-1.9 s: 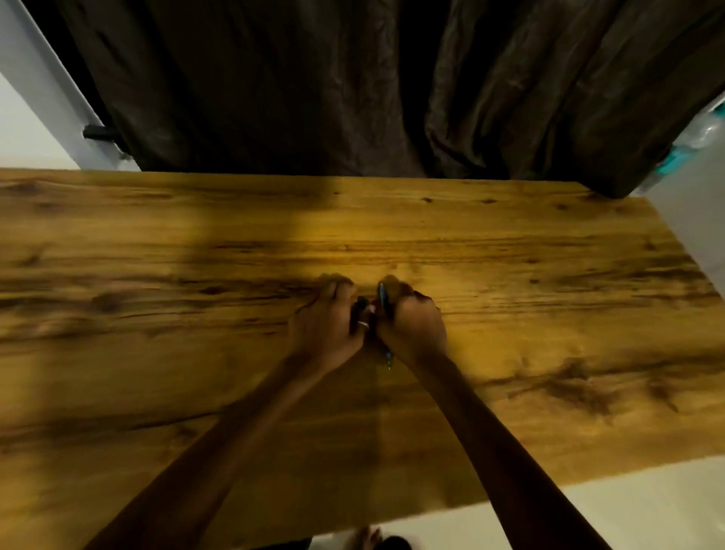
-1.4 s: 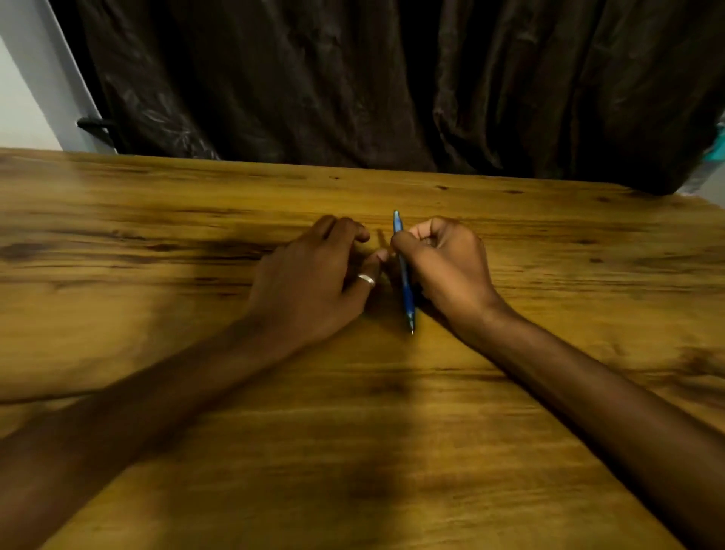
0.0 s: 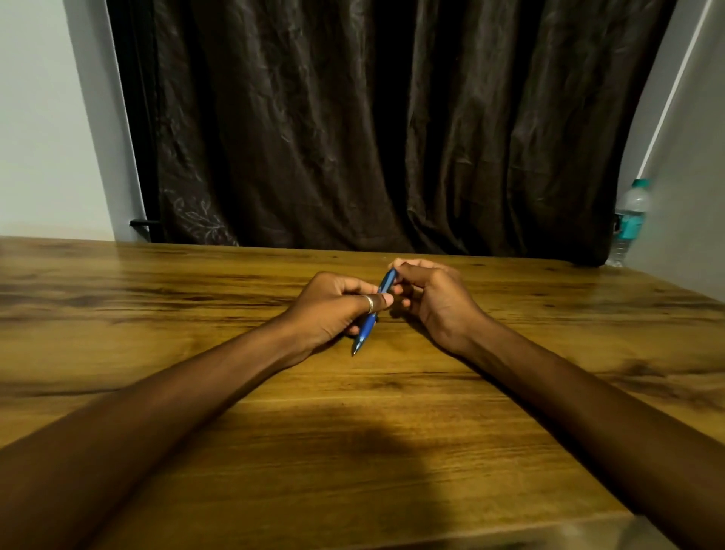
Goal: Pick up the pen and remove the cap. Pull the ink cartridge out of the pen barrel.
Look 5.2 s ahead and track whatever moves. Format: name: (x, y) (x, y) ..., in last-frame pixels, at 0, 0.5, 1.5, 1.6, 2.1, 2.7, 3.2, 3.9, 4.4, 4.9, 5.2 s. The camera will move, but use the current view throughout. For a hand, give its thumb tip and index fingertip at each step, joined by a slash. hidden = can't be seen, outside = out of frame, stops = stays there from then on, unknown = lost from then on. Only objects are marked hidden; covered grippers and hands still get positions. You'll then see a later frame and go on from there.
blue mechanical pencil: (374, 311) (366, 313) (358, 298) (361, 299) (360, 291) (348, 274) (351, 273) (341, 276) (334, 296) (322, 289) (306, 267)
green and white lead case: (360, 325) (360, 325) (360, 325) (360, 325) (360, 325) (360, 325) (360, 325) (360, 325) (349, 314) (343, 304) (331, 275)
small green case cap: hidden hidden hidden hidden hidden (359, 309) (359, 309) (360, 311) (361, 312) (354, 301) (343, 271)
tiny white eraser: hidden (398, 273) (383, 250) (389, 255) hidden hidden (393, 322) stops
small translucent pencil cap: (393, 270) (404, 267) hidden hidden (390, 304) (390, 304) (390, 304) (390, 304) hidden hidden hidden
left hand: (391, 298)/(389, 298) (384, 297)/(384, 301) (373, 279)/(375, 283) (376, 283)/(378, 286) (374, 286)/(373, 286) (355, 270)/(354, 273) (356, 272)/(356, 276) (366, 288)/(343, 297) (345, 308)/(335, 308) (341, 296)/(335, 297) (324, 273)/(325, 270)
right hand: (393, 265)/(389, 271) (406, 264)/(403, 271) (403, 261)/(395, 263) (401, 260)/(392, 262) (410, 264)/(401, 264) (393, 314)/(391, 319) (396, 315)/(392, 318) (400, 288)/(393, 295) (399, 284)/(394, 286) (397, 283)/(394, 284) (382, 254)/(377, 247)

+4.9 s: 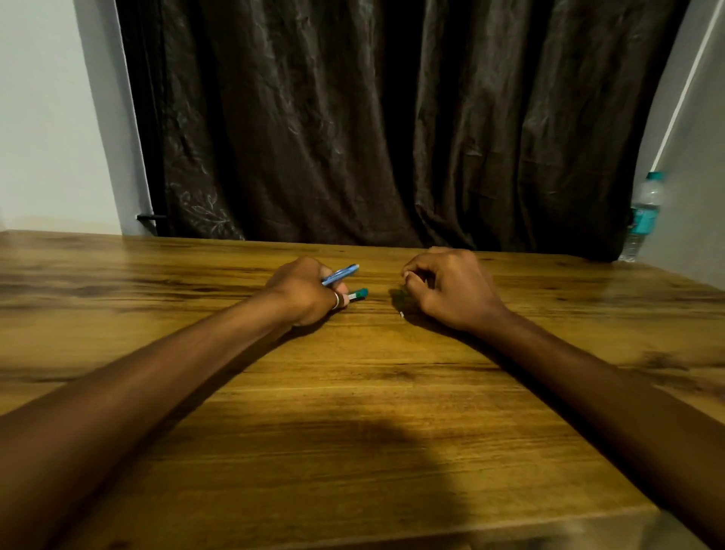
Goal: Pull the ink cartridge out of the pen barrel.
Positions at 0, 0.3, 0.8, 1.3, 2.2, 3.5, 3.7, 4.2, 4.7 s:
blue mechanical pencil: (330, 280) (314, 258) (313, 251) (292, 236) (293, 243) (301, 232) (299, 229) (298, 230) (318, 260)
green and white lead case: (351, 296) (338, 267) (343, 257) (319, 245) (318, 252) (329, 248) (330, 244) (330, 246) (339, 276)
small green case cap: (362, 293) (352, 262) (359, 252) (379, 262) (345, 297) stops
left hand: (350, 288)/(343, 289) (332, 264)/(333, 261) (341, 255)/(343, 250) (314, 242)/(316, 240) (312, 246)/(311, 245) (335, 244)/(330, 231) (334, 241)/(327, 224) (336, 243)/(327, 232) (348, 275)/(348, 275)
right hand: (406, 273)/(403, 275) (391, 245)/(386, 238) (366, 248)/(359, 239) (384, 256)/(380, 246) (355, 298)/(339, 279) (355, 270)/(350, 260) (351, 273)/(345, 265) (360, 265)/(356, 254) (367, 259)/(363, 251)

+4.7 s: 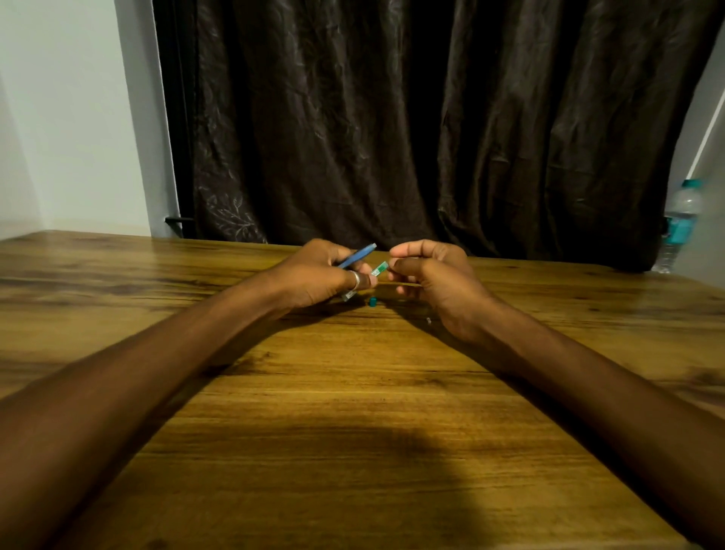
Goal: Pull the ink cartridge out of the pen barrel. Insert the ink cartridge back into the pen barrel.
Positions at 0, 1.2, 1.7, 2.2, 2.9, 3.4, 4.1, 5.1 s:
blue mechanical pencil: (346, 263) (349, 295) (345, 289) (359, 266) (349, 283) (343, 287) stops
green and white lead case: (366, 280) (364, 321) (362, 318) stops
thin pencil lead: hidden (413, 261) (411, 263) (413, 259) (400, 259) (396, 257) (396, 256) (384, 265)
left hand: (375, 279)/(374, 279) (376, 321)/(368, 319) (371, 318)/(369, 313) (369, 257)/(390, 257) (373, 277)/(382, 263) stops
right hand: (395, 263)/(390, 255) (435, 248)/(432, 239) (432, 251)/(428, 239) (436, 246)/(433, 235) (423, 246)/(424, 233) (423, 244)/(423, 231) (422, 244)/(424, 230) (393, 263)/(395, 245)

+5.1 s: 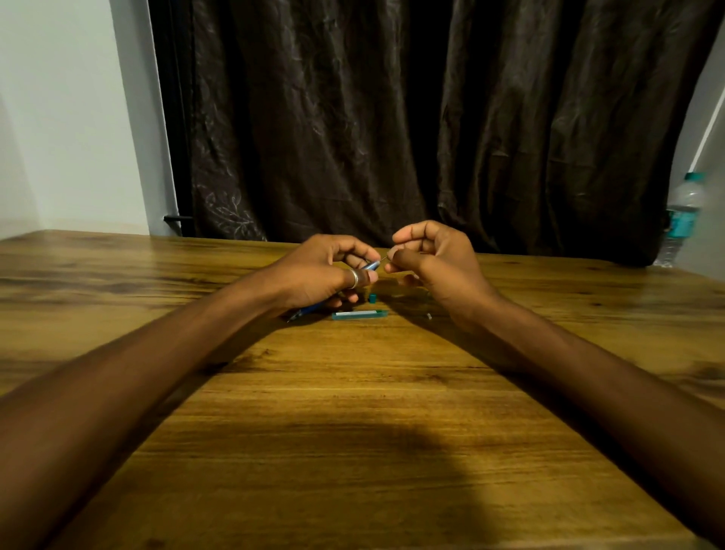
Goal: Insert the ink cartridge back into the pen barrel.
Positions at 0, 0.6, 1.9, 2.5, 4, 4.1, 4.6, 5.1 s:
blue mechanical pencil: (342, 286) (343, 283) (335, 289) (332, 283) (333, 254) (332, 253) (332, 253) (338, 256)
green and white lead case: (359, 314) (359, 314) (362, 314) (356, 313) (362, 265) (360, 264) (360, 266) (366, 266)
small green case cap: (373, 298) (373, 298) (373, 298) (373, 298) (387, 256) (386, 254) (382, 261) (385, 261)
left hand: (376, 275)/(382, 260) (376, 275)/(380, 253) (361, 315)/(357, 312) (352, 315)/(352, 312) (357, 271)/(365, 268) (356, 270)/(364, 267) (355, 269)/(363, 268) (367, 270)/(369, 266)
right hand: (393, 258)/(394, 240) (386, 259)/(390, 241) (395, 268)/(391, 258) (380, 288)/(371, 276) (393, 256)/(389, 245) stops

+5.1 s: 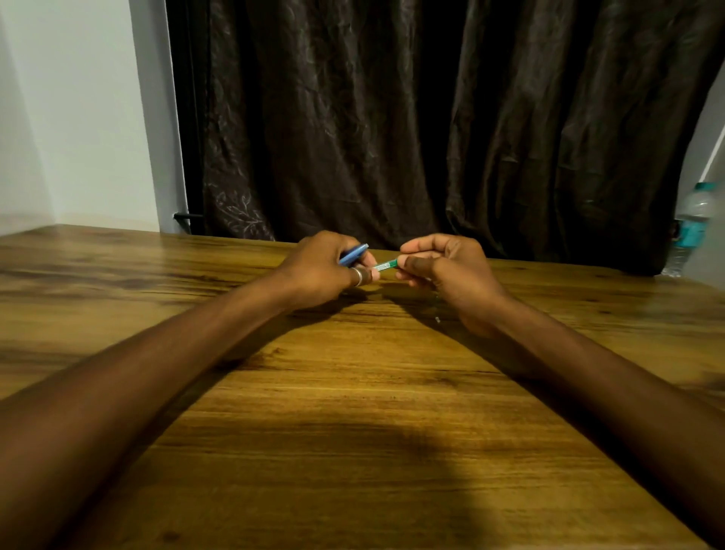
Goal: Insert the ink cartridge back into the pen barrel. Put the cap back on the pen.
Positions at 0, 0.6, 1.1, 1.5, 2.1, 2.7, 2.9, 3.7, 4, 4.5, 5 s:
blue mechanical pencil: (348, 257) (345, 280) (364, 274) (382, 269) (392, 279) stops
green and white lead case: (378, 268) (366, 299) (367, 306) stops
small green case cap: (395, 263) (379, 295) (378, 299) (378, 299) hidden hidden hidden hidden hidden hidden hidden
tiny white eraser: (437, 320) (437, 320) (437, 320) (433, 319) (427, 299) (410, 262) (409, 263) hidden hidden hidden hidden
left hand: (376, 272)/(378, 268) (366, 295)/(351, 298) (372, 256)/(362, 281) (379, 268)/(391, 275) (393, 277)/(405, 270) (394, 271)/(408, 266) (394, 273)/(408, 266) (393, 283)/(404, 277) (395, 282)/(407, 276) (394, 279)/(406, 270) (393, 278)/(401, 262)
right hand: (402, 261)/(401, 251) (425, 246)/(420, 245) (425, 281)/(420, 284) (435, 315)/(426, 311) (429, 291)/(421, 288) (418, 263)/(415, 246) (416, 265)/(412, 249) (411, 276)/(407, 262) (411, 274)/(408, 258) stops

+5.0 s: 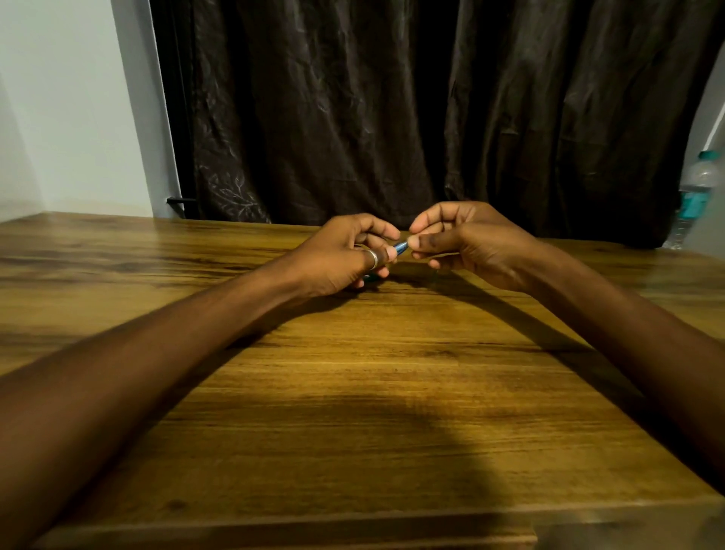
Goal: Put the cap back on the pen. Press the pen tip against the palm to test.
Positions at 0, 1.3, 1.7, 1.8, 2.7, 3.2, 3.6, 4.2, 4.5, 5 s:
blue mechanical pencil: (392, 253) (388, 256) (387, 257) (387, 257) (389, 255) (389, 257) (390, 244) (402, 229) (417, 233) (422, 246)
small translucent pencil cap: hidden (433, 266) (427, 270) (418, 248) (403, 249) (403, 251) (414, 229) (414, 173) (432, 177) (437, 191)
left hand: (392, 253)/(400, 237) (388, 259)/(388, 237) (386, 260)/(392, 244) (385, 260)/(395, 249) (388, 258)/(400, 251) (388, 258)/(401, 250) (387, 244)/(395, 246) (405, 237)/(414, 258) (403, 224)/(430, 268) (396, 221)/(428, 279)
right hand: (412, 248)/(411, 230) (431, 266)/(432, 263) (433, 265)/(424, 261) (427, 253)/(420, 243) (411, 252)/(406, 242) (410, 254)/(403, 241) (415, 233)/(412, 219) (414, 162)/(395, 181) (432, 168)/(420, 187) (434, 182)/(420, 199)

